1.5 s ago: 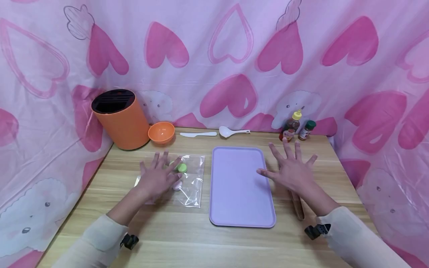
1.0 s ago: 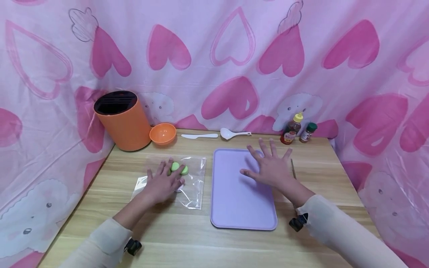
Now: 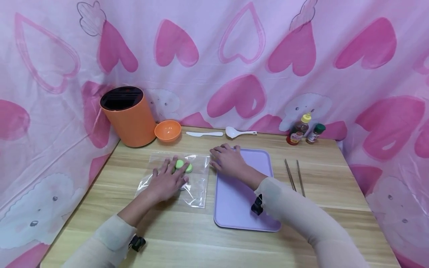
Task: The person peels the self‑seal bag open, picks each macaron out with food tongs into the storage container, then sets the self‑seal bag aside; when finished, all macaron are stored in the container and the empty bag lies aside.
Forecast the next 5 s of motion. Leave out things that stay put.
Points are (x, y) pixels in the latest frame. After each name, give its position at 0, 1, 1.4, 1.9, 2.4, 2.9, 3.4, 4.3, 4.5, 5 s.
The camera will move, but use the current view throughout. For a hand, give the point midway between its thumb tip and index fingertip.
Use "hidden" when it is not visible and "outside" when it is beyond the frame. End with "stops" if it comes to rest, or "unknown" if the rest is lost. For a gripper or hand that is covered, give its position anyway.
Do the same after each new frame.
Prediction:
right hand: (210, 157) (209, 159) (209, 160) (206, 159) (208, 158) (210, 160) (210, 162) (208, 167) (207, 169) (208, 171)

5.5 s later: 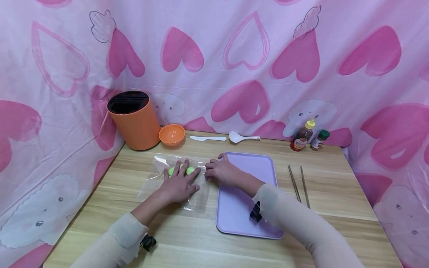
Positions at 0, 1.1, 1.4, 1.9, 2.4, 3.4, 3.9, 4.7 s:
right hand: (208, 180) (204, 188) (206, 190) (210, 191) (209, 196) (206, 208) (210, 206) (209, 190)

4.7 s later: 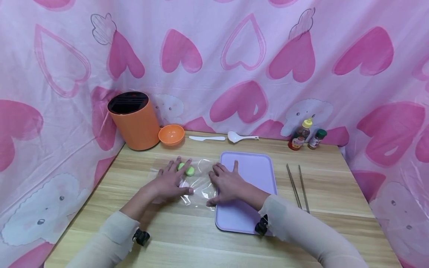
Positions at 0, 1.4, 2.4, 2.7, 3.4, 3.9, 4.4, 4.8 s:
metal food tongs: (300, 191) (300, 191) (302, 194) (302, 194) (280, 175) (256, 177) (242, 177) (230, 177)
left hand: (191, 175) (172, 177) unknown
right hand: (208, 189) (271, 180) (301, 194) (301, 192) (281, 179) (259, 180) (243, 181) (231, 180)

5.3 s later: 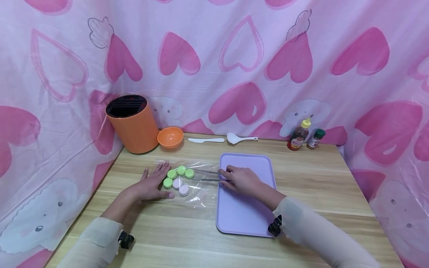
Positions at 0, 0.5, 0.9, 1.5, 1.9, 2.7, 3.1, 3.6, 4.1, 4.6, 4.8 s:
metal food tongs: (219, 176) (215, 176) (217, 176) (234, 173) (249, 170) (254, 171) (247, 173) (235, 179) (222, 185) (212, 189) (211, 189)
green macaron: (190, 173) (190, 174) (191, 174) (207, 169) (223, 165) (228, 164) stops
right hand: (219, 179) (216, 178) (218, 179) (235, 176) (250, 173) (255, 174) (248, 176) (237, 182) (222, 189) (215, 192) (213, 192)

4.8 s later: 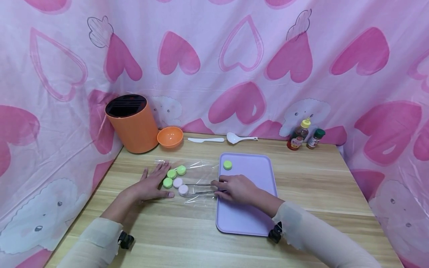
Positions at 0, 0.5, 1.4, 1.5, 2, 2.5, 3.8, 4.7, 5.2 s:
metal food tongs: (210, 188) (215, 187) (238, 177) (243, 176) (261, 170) (263, 170) (250, 174) (226, 184) (211, 185)
pale pink macaron: (184, 190) (188, 188) (209, 174) (215, 172) (235, 164) stops
right hand: (213, 192) (217, 190) (240, 180) (245, 179) (264, 173) (267, 173) (253, 177) (228, 187) (213, 188)

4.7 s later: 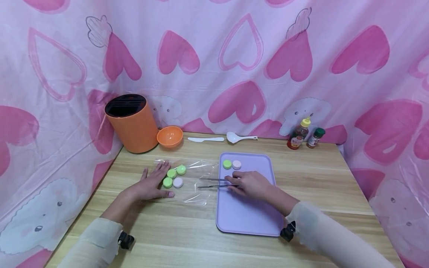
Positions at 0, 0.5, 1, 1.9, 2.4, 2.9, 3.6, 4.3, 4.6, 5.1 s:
metal food tongs: (226, 183) (211, 185) (206, 183) (207, 183) (220, 180) (240, 175) (265, 170) (272, 174) stops
pale pink macaron: (178, 182) (178, 182) (178, 182) (179, 181) (192, 179) (213, 170) (239, 162) (246, 164) stops
right hand: (227, 187) (213, 188) (209, 185) (208, 185) (221, 184) (242, 178) (269, 174) (275, 178) (276, 179) (271, 178)

